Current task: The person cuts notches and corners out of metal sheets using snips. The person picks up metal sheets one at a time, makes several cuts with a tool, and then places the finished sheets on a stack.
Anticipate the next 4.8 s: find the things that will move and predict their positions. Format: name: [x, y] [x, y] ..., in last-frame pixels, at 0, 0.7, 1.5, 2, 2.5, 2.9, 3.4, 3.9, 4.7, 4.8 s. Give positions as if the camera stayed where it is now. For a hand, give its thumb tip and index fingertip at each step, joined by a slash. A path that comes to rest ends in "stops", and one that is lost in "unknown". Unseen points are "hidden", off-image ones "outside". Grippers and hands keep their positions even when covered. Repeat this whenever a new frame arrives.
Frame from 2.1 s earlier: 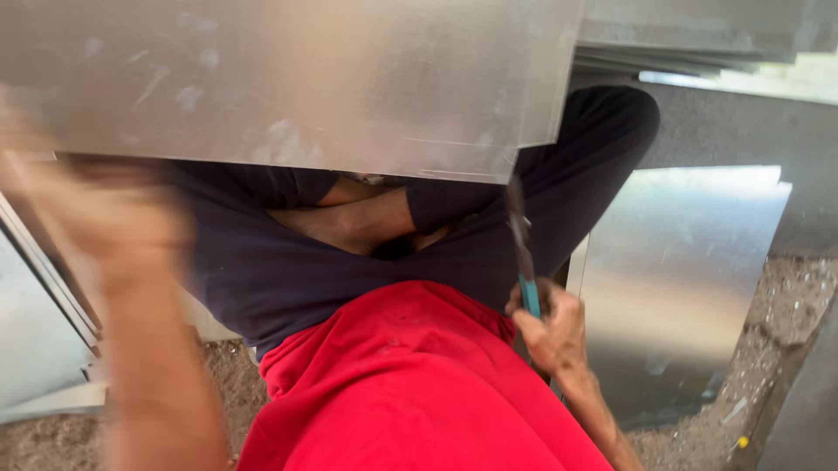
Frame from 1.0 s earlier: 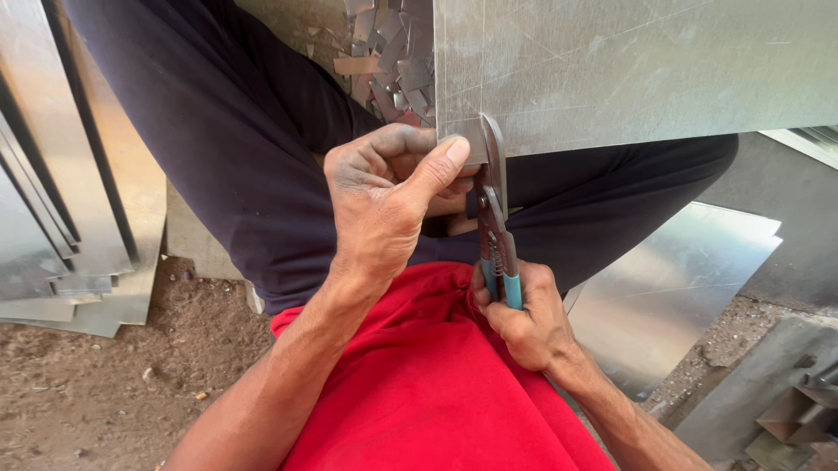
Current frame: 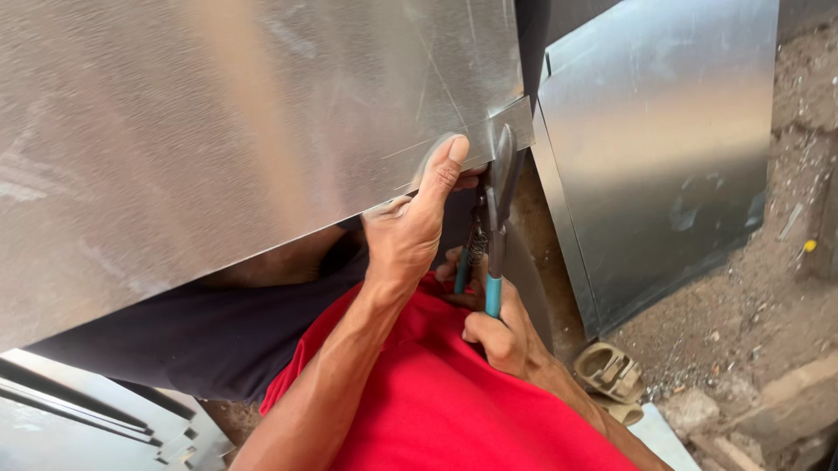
tin snips with teal handles: [492, 225] [510, 201] [494, 234] [324, 299] [311, 296] [362, 277] [480, 217] [478, 194] [482, 225] [474, 234]
galvanized metal sheet: [249, 124] [211, 131] [211, 116] [208, 165] [156, 190] [235, 142] [237, 181] [237, 184] [152, 199] [141, 203]
left hand: [462, 156]/[453, 137] [419, 147]/[416, 134] [213, 206]/[227, 186] [178, 308]/[186, 291] [169, 310]/[179, 291] [115, 222]/[186, 241] [422, 150]/[427, 134] [432, 150]/[428, 131] outside outside
right hand: [476, 325]/[451, 257] [547, 258]/[551, 245] [503, 298]/[488, 292] [390, 375]/[354, 334] [376, 362]/[358, 344] [428, 332]/[416, 320] [484, 298]/[454, 245] [480, 270]/[469, 256] [499, 279]/[495, 273] [493, 289]/[485, 285]

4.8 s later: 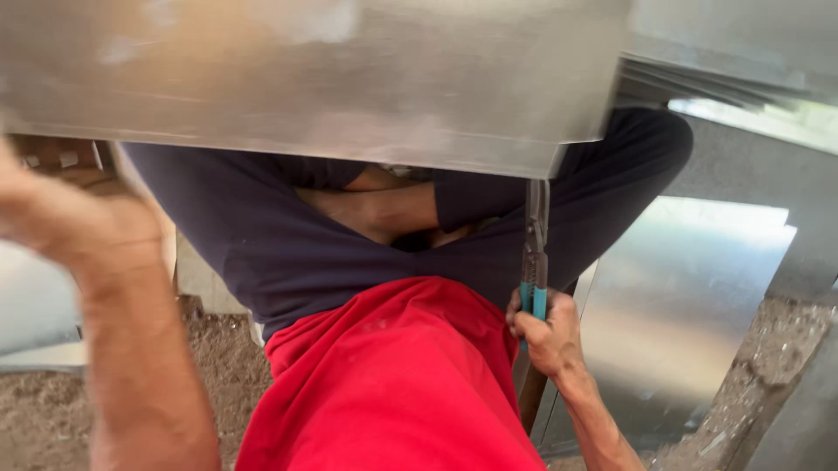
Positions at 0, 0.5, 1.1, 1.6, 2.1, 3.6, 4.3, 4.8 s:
tin snips with teal handles: [534, 259] [416, 227] [434, 228] [545, 281] [558, 270] [563, 372] [563, 372] [514, 313]
galvanized metal sheet: [314, 76] [570, 64] [570, 78] [398, 47] [405, 70] [457, 81] [669, 263] [669, 263]
left hand: outside/[44, 66] [354, 138]/[361, 135] [351, 113]/[353, 133] [537, 159]/[531, 175] [602, 191]/[601, 186] [369, 162]/[368, 158] [615, 345]/[626, 336] [478, 252]/[493, 222]
right hand: [522, 316]/[513, 311] [429, 316]/[404, 261] [447, 297]/[440, 295] [501, 348]/[492, 301] [511, 318]/[512, 268] [601, 371]/[598, 364] outside [604, 268]/[601, 256]

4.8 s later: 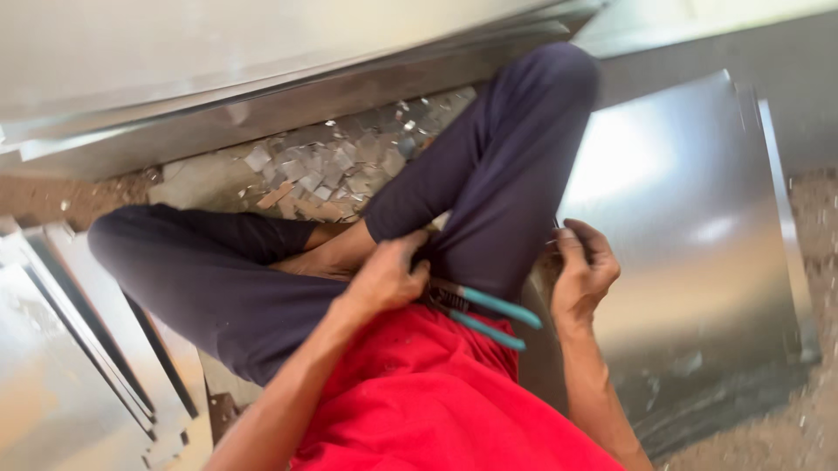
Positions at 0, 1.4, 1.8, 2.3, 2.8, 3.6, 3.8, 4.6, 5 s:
tin snips with teal handles: [452, 296] [393, 252] [396, 255] [402, 143] [324, 199] [300, 201] [306, 204] [446, 197] [447, 182]
galvanized metal sheet: [223, 46] [223, 46] [223, 46] outside [270, 10] [262, 49] [261, 45] [266, 87] [267, 89]
left hand: [427, 261]/[432, 230] [391, 238]/[397, 228] [231, 97]/[222, 91] [196, 127]/[157, 113] [226, 169]/[240, 168] [224, 167]/[234, 163] [212, 146]/[219, 167] [412, 120]/[414, 117] [408, 123]/[410, 115]
right hand: [552, 228]/[551, 219] [531, 229]/[514, 213] [440, 286]/[459, 261] [444, 245]/[425, 226] [388, 273]/[365, 250] [354, 259]/[350, 255] [362, 261]/[357, 259] [439, 272]/[429, 235] [445, 253]/[433, 233]

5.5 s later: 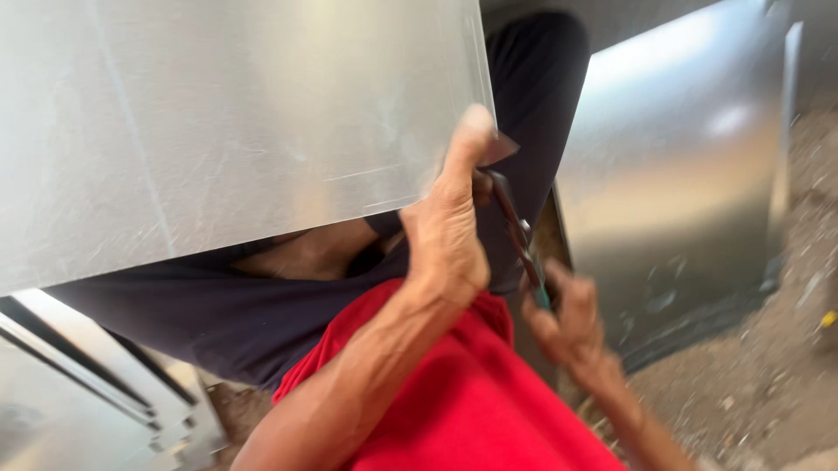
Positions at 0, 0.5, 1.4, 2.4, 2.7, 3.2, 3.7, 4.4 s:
tin snips with teal handles: [524, 249] [519, 248] [407, 261] [527, 241] [512, 219] [541, 212] [543, 219] [391, 275]
galvanized metal sheet: [236, 124] [207, 130] [391, 88] [293, 110] [295, 128] [301, 124] [265, 137] [222, 107]
left hand: [478, 133]/[459, 123] outside [294, 222]/[302, 210] [477, 148]/[486, 137] [477, 145]/[482, 130] [474, 142]/[475, 133] [443, 191]/[451, 180] [163, 256]/[159, 237]
right hand: [532, 295]/[534, 286] [521, 314]/[509, 312] [428, 347]/[407, 304] [504, 313]/[487, 259] [496, 294]/[481, 234] [533, 262]/[535, 242] [546, 275]/[546, 264] [413, 345]/[388, 312]

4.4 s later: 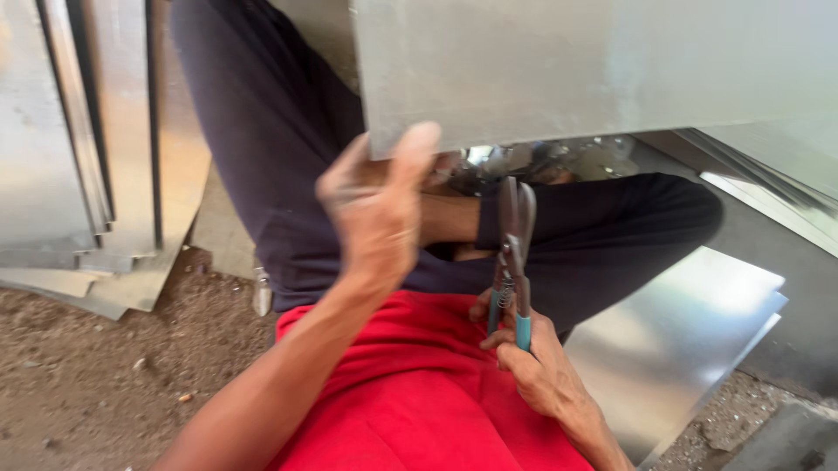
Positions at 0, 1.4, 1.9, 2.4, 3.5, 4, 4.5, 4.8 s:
tin snips with teal handles: [512, 275] [677, 279] [717, 270] [716, 283] [612, 280] [582, 209] [594, 230] [693, 286]
galvanized metal sheet: [589, 65] [519, 82] [544, 108] [565, 100] [718, 128] [691, 115] [708, 135] [636, 119]
left hand: [424, 140]/[422, 122] [522, 156]/[507, 195] [643, 209]/[639, 198] [656, 196]/[637, 192] [533, 169]/[530, 161] [535, 172]/[534, 165] [572, 83]/[547, 130] [597, 166]/[583, 204]
right hand: [504, 345]/[481, 304] [588, 371]/[555, 332] [576, 344]/[566, 285] [601, 338]/[608, 318] [547, 372]/[519, 323] [539, 340]/[518, 300] [542, 326]/[534, 322] [597, 371]/[567, 338]

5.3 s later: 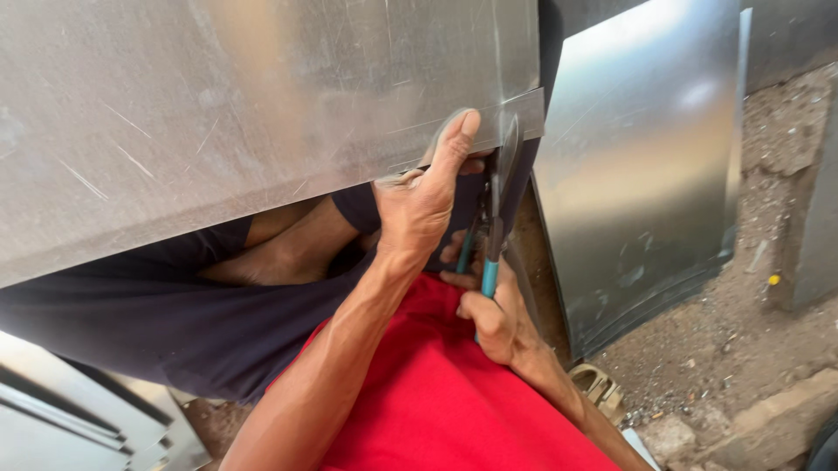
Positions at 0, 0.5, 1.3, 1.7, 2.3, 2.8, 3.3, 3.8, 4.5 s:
tin snips with teal handles: [492, 220] [499, 221] [354, 421] [354, 421] [354, 421] [354, 421] [440, 280] [29, 453] [102, 348]
galvanized metal sheet: [255, 105] [253, 110] outside outside hidden hidden hidden hidden hidden
left hand: [469, 126]/[467, 111] [480, 137]/[478, 121] [451, 196]/[423, 153] [157, 265]/[165, 251] unknown
right hand: [472, 298]/[458, 236] [471, 269]/[470, 261] [544, 212]/[543, 193] [373, 187]/[374, 138] [280, 254]/[276, 215] [415, 196]/[417, 181] [515, 248]/[512, 241] [361, 370]/[326, 320] [345, 327]/[333, 322]

